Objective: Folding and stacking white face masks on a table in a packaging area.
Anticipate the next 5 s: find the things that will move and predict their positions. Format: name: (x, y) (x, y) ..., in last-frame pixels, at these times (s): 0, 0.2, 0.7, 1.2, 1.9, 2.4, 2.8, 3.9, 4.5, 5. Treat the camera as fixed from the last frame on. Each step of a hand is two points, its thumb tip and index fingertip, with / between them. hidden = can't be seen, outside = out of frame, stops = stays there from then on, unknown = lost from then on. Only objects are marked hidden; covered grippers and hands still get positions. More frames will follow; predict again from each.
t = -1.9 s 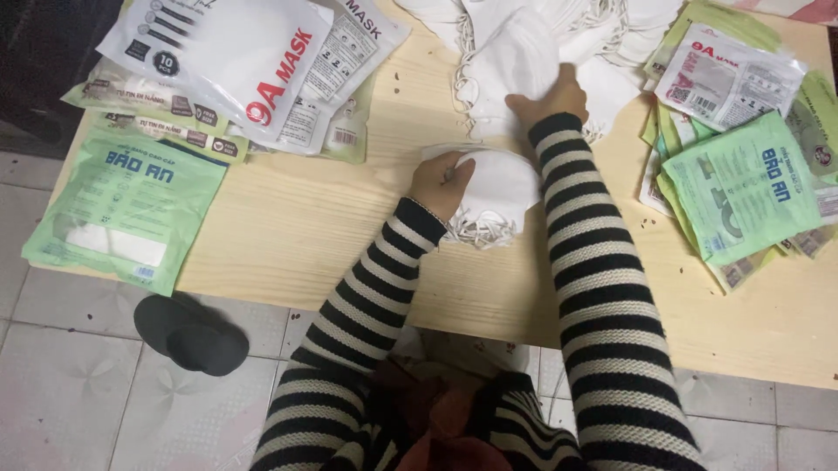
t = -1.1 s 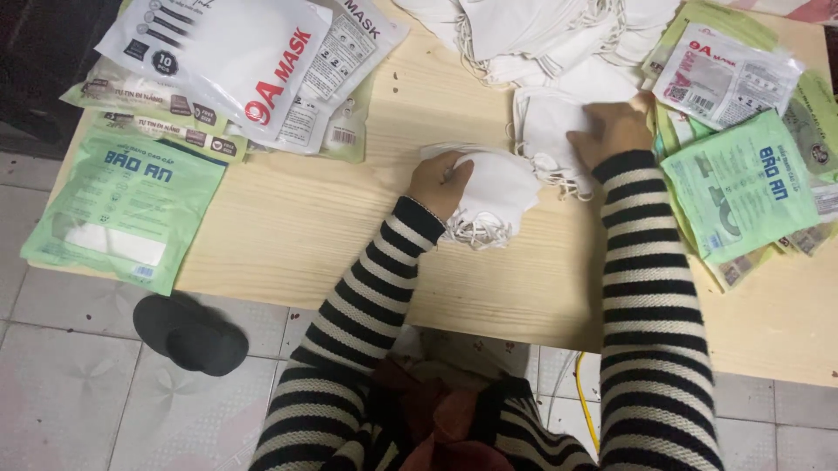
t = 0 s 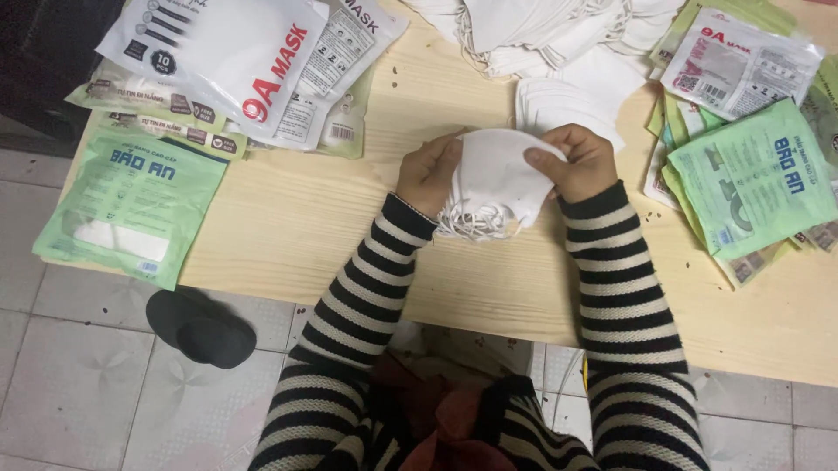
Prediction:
white face mask: hidden hidden hidden hidden (565, 143) (623, 146) (500, 181) (508, 176) hidden hidden
white face mask: hidden hidden hidden hidden hidden hidden hidden (569, 132) (543, 160) (505, 177)
left hand: (459, 142)/(470, 133) (461, 141)/(474, 131) (462, 141)/(477, 132) (465, 149)/(473, 152) (463, 154)/(472, 156) (465, 151)/(467, 165) (463, 147)/(473, 149) (470, 160)/(472, 126) (477, 146)/(487, 151) (467, 154)/(473, 160)
right hand: (531, 152)/(540, 144) (526, 152)/(537, 146) (563, 130)/(599, 103) (560, 137)/(593, 116) (562, 146)/(588, 130) (625, 117)/(645, 119) (505, 165)/(521, 158) (585, 146)/(613, 122) (569, 135)/(585, 130) (578, 128)/(588, 123)

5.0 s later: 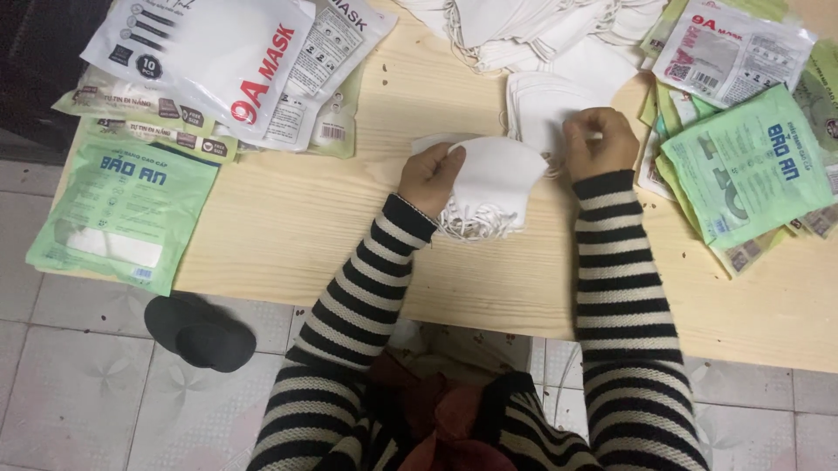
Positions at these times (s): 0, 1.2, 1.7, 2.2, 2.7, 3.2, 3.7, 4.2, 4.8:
thick stack of white face masks: (490, 184) (481, 194) (490, 183) (490, 184) (492, 184) (491, 188) (491, 184) (491, 184) (475, 192)
white face mask: hidden (517, 154) (497, 171) (496, 174) (498, 175) hidden hidden hidden hidden
white face mask: hidden hidden hidden (551, 108) (584, 109) (499, 163) (496, 172) (494, 170) hidden
white face mask: hidden hidden hidden hidden hidden hidden hidden (546, 109) (526, 158)
left hand: (458, 150)/(465, 157) (451, 144)/(460, 161) (467, 153)/(469, 144) (462, 161)/(477, 153) (459, 163)/(474, 157) (464, 151)/(468, 167) (462, 153)/(461, 149) (462, 155)/(470, 143) (451, 141)/(465, 132)
right hand: (569, 121)/(579, 116) (551, 130)/(561, 128) (547, 132)/(551, 132) (547, 129)/(601, 88) (612, 107)/(634, 92) (535, 153)/(525, 130) (560, 110)/(576, 85) (558, 111)/(581, 91) (542, 141)/(562, 131)

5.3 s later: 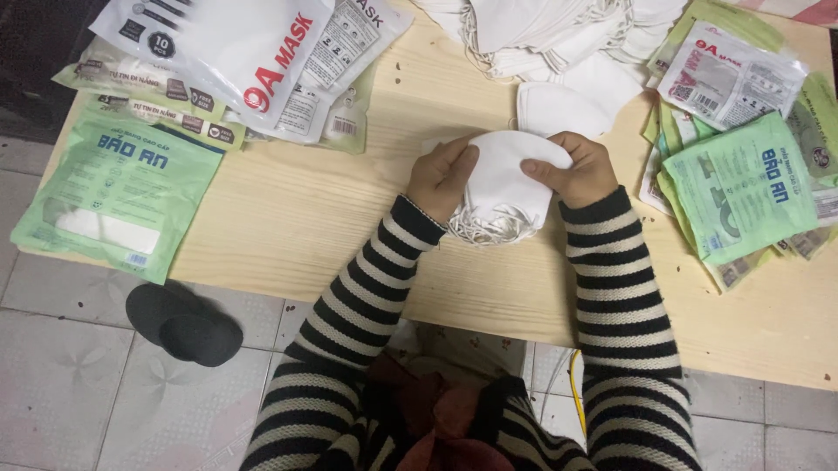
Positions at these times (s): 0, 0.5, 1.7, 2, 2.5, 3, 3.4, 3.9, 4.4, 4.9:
thick stack of white face masks: (499, 191) (502, 186) (487, 188) (492, 190) (491, 193) (489, 193) (493, 188) (480, 175) (481, 170) (479, 194)
white face mask: (508, 173) (506, 171) (485, 166) hidden hidden hidden hidden hidden hidden hidden
white face mask: hidden (550, 110) (555, 165) (515, 175) (509, 165) (503, 180) (503, 175) (484, 153) (485, 138) (485, 171)
white face mask: hidden hidden hidden hidden hidden hidden hidden hidden (580, 91) (577, 138)
left hand: (472, 146)/(484, 137) (466, 147)/(483, 139) (465, 142)/(474, 144) (461, 140)/(477, 146) (464, 146)/(475, 147) (463, 145)/(474, 141) (467, 141)/(476, 140) (434, 127)/(445, 126) (429, 122)/(457, 115) (441, 151)/(463, 142)
right hand: (520, 161)/(536, 155) (545, 127)/(587, 86) (562, 155)/(589, 141) (520, 161)/(534, 162) (524, 147)/(533, 155) (513, 167)/(521, 164) (506, 162)/(513, 155) (566, 126)/(585, 92) (581, 141)/(587, 110) (622, 139)/(617, 135)

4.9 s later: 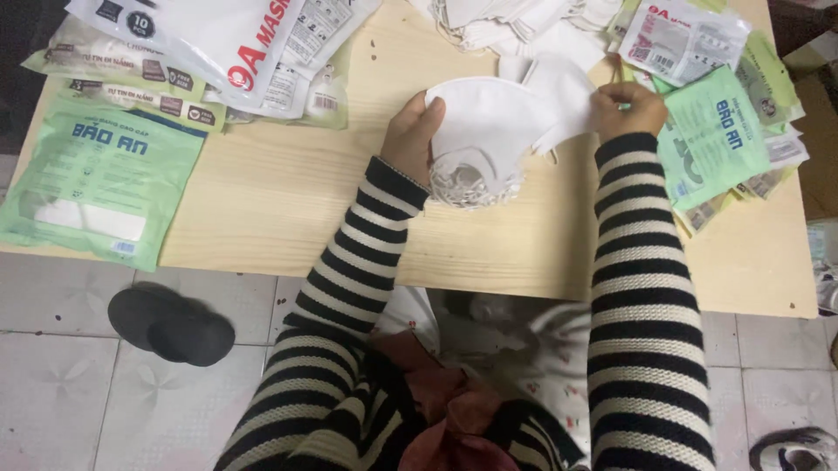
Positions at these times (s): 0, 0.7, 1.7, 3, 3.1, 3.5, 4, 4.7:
thick stack of white face masks: (481, 141) (485, 156) (509, 141) (500, 147) (507, 147) (510, 145) (510, 145) (494, 147)
white face mask: (484, 120) (483, 138) hidden hidden hidden hidden hidden hidden
white face mask: (560, 99) (561, 136) (519, 130) hidden hidden hidden hidden hidden
white face mask: hidden hidden (570, 87) (508, 137) (517, 135) (519, 135) hidden hidden
white face mask: hidden hidden hidden hidden hidden (548, 81) (570, 74) (418, 66)
left hand: (443, 100)/(461, 96) (468, 116)/(461, 106) (484, 106)/(484, 91) (486, 111)/(481, 74) (486, 115)/(488, 78) (482, 112)/(506, 91) (483, 114)/(489, 108) (376, 68)/(380, 51)
right hand: (602, 97)/(598, 93) (599, 107)/(602, 99) (566, 118)/(607, 83) (523, 116)/(526, 113) (535, 102)/(536, 99) (552, 101)/(586, 62) (600, 76)/(604, 72) (496, 145)/(507, 93)

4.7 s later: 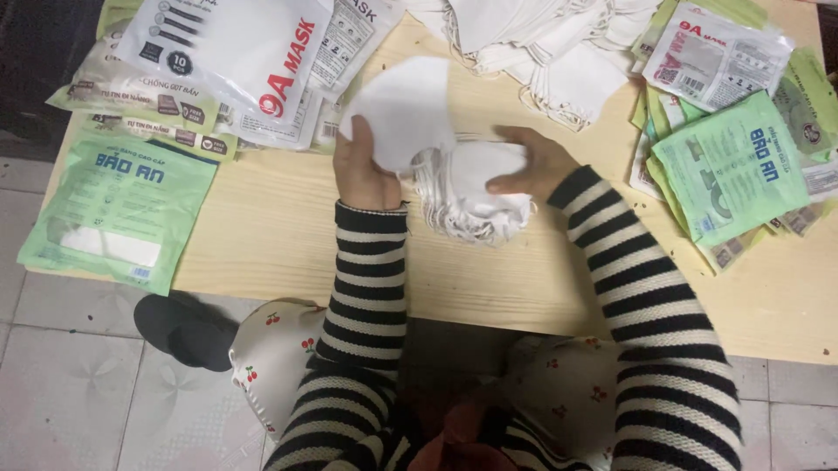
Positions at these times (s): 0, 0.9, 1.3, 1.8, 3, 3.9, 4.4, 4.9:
thick stack of white face masks: (482, 190) (521, 87) (519, 70) stops
white face mask: (401, 113) (454, 160) (449, 163) (445, 177) (453, 164) (460, 174) (460, 170) (443, 168)
white face mask: hidden (539, 90) (528, 118) (488, 181) (458, 156) hidden hidden hidden
white face mask: hidden hidden hidden hidden (539, 108) (467, 167) (464, 163) hidden
white face mask: hidden hidden hidden hidden hidden hidden (533, 106) (499, 158)
left hand: (357, 117)/(362, 99) (423, 139)/(438, 153) (431, 141)/(442, 137) (453, 148)/(466, 137) (427, 139)/(436, 133) (439, 142)/(449, 137) (436, 138)/(443, 130) (428, 137)/(436, 129)
right hand: (485, 186)/(500, 129) (539, 108)/(574, 63) (564, 99)/(569, 96) (501, 158)/(507, 153) (548, 104)/(566, 98) (512, 119)/(517, 115) (553, 107)/(566, 91) (508, 134)/(512, 130)

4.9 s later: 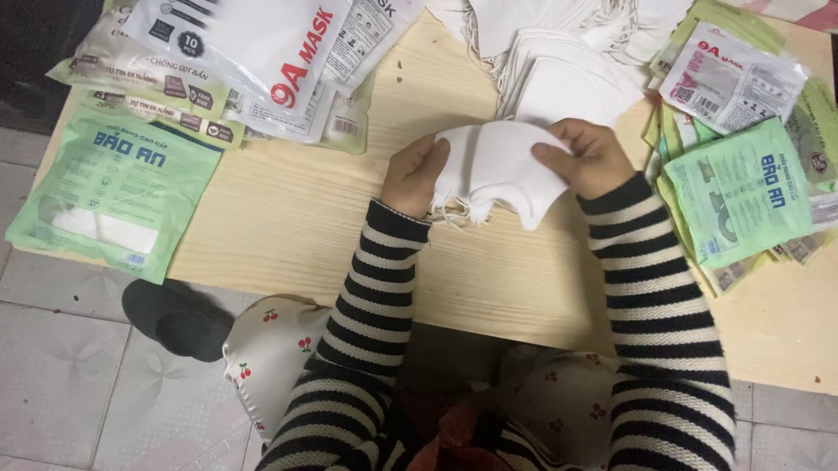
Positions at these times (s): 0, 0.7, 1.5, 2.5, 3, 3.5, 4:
white face mask: (458, 173) (477, 178) (460, 165) (480, 177) (476, 177) (460, 169) (475, 174)
white face mask: (517, 166) (487, 171) (460, 156) hidden hidden hidden hidden
white face mask: hidden hidden (539, 140) (489, 172) (484, 170) (457, 161) hidden
white face mask: hidden hidden hidden (560, 97) (555, 104) (536, 133) (484, 164)
right hand: (528, 143)/(533, 139) (554, 111)/(561, 108) (564, 117)/(572, 114) (561, 125)/(612, 81) (597, 95)/(602, 98) (580, 106)/(582, 108) (526, 132)/(529, 132)

